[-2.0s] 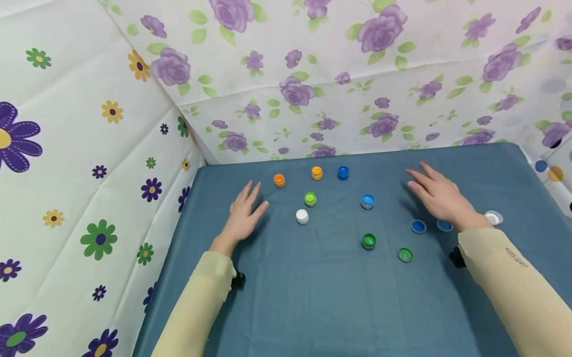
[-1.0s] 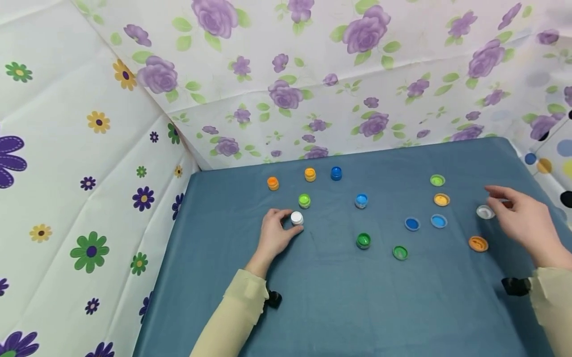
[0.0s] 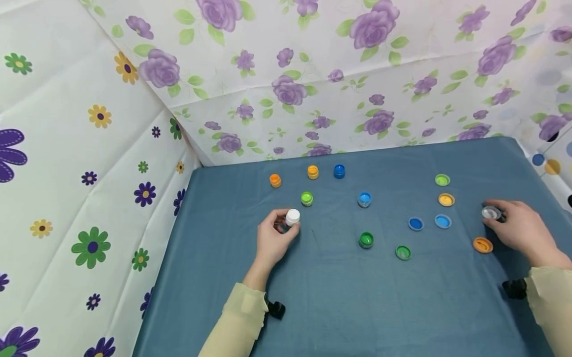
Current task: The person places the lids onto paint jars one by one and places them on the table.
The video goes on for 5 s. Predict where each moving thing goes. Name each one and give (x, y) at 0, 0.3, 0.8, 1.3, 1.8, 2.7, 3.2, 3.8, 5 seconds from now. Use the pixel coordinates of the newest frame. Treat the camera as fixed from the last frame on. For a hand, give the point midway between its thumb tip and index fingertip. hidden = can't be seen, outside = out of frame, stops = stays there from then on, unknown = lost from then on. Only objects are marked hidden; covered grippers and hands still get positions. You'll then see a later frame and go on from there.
white paint jar: (292, 217) (298, 225) (306, 220) (322, 220) (323, 223) (324, 227) stops
white lid: (491, 212) (492, 212) (441, 189) (347, 211) (338, 216) (330, 223) (333, 225) (331, 224) (334, 227)
left hand: (293, 217) (298, 223) (305, 221) (319, 221) (320, 222) (321, 224) (324, 225) (322, 223) (325, 230)
right hand: (478, 211) (483, 209) (433, 187) (341, 208) (332, 216) (327, 221) (328, 226) (331, 222) (337, 230)

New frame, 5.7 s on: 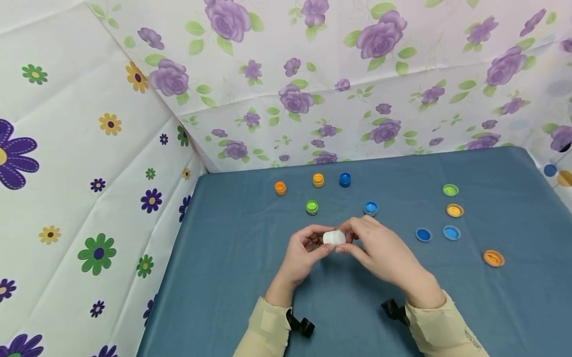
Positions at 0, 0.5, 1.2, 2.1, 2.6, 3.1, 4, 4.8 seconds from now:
white paint jar: (331, 238) (330, 241) (280, 244) stops
white lid: (340, 237) (337, 238) (280, 241) stops
dark green paint jar: (373, 251) (373, 251) (373, 251) (373, 251) (373, 251) (373, 251) (364, 252) (329, 242)
left hand: (329, 237) (329, 239) (280, 241) (278, 245) (290, 234) (363, 246) (363, 249) (327, 242)
right hand: (334, 242) (330, 238) (361, 237) (378, 238) (420, 234) (428, 240) (415, 247) (399, 262)

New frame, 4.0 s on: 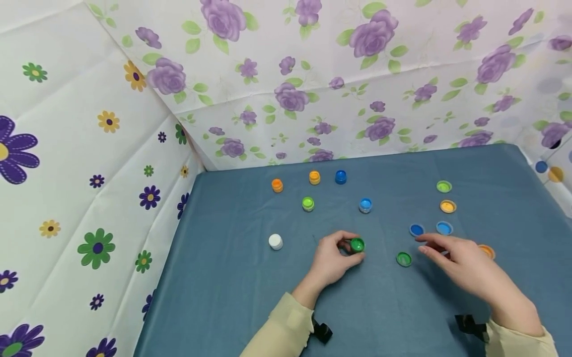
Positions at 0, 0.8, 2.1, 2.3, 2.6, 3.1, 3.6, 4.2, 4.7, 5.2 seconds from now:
dark green paint jar: (357, 246) (323, 236) (323, 236) (323, 236) (324, 238) (326, 239) (327, 242) stops
dark green lid: (404, 259) (405, 259) (370, 236) (357, 235) (350, 233) (342, 236) (336, 240) stops
left hand: (357, 244) (322, 237) (319, 235) (318, 235) (320, 235) (322, 237) (323, 240) stops
right hand: (408, 242) (393, 257) (358, 234) (346, 233) (339, 230) (335, 235) (331, 241) (332, 244) (331, 247) (338, 238)

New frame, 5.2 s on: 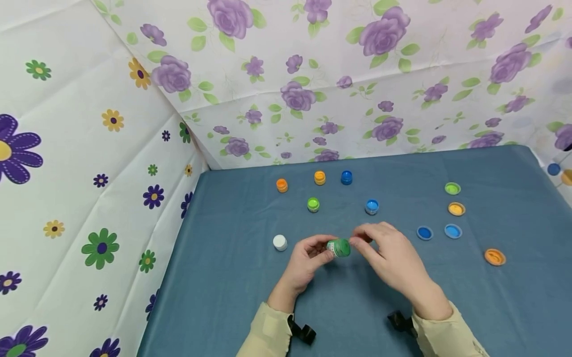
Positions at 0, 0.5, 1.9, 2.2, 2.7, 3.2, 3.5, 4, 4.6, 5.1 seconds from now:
dark green paint jar: (334, 248) (333, 249) (334, 250) (338, 252) (339, 251) (340, 256) (340, 257) (305, 241) (295, 241) (294, 242)
dark green lid: (343, 247) (342, 248) (343, 249) (345, 248) (346, 248) (345, 251) (341, 254) (305, 238) (294, 238) (294, 240)
left hand: (333, 245) (330, 243) (331, 245) (336, 250) (337, 251) (340, 255) (338, 255) (306, 239) (294, 238) (293, 241)
right hand: (345, 240) (339, 249) (337, 249) (339, 250) (339, 250) (338, 251) (348, 245) (370, 244) (372, 248) (370, 250)

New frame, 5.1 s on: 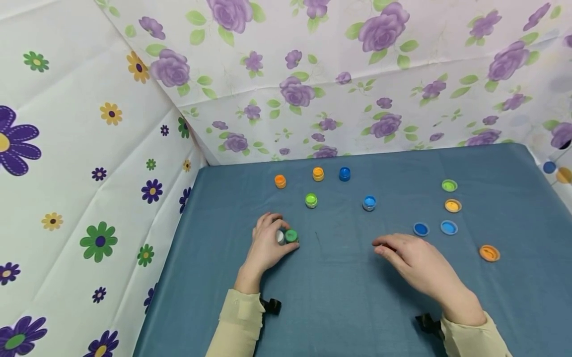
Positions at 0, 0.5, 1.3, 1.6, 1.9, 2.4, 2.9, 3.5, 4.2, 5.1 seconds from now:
lime green paint jar: (311, 200) (311, 200) (311, 200) (311, 200) (311, 201) (312, 200) (319, 214) (311, 219) stops
left hand: (291, 236) (293, 235) (304, 200) (307, 199) (308, 199) (312, 198) (319, 212) (311, 219) stops
right hand: (367, 245) (367, 246) (369, 248) (367, 247) (368, 248) (377, 244) (412, 224) (444, 188) (440, 182) (443, 183)

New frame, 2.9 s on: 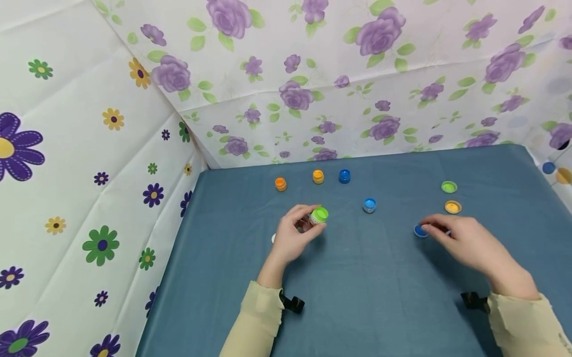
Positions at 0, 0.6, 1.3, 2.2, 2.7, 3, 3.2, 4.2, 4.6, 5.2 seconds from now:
lime green paint jar: (319, 216) (312, 221) (311, 221) (312, 220) (317, 221) (319, 222) (320, 224) (325, 229) (327, 230) (327, 234)
lime green lid: (449, 186) (449, 186) (448, 186) (453, 187) (407, 184) (373, 205) (362, 212) (337, 225) (335, 228) (335, 230)
left hand: (319, 215) (311, 221) (309, 221) (309, 220) (313, 222) (314, 222) (315, 223) (321, 228) (323, 230) (325, 233)
right hand: (412, 226) (444, 189) (439, 183) (443, 184) (401, 181) (364, 202) (353, 210) (334, 225) (333, 228) (331, 232)

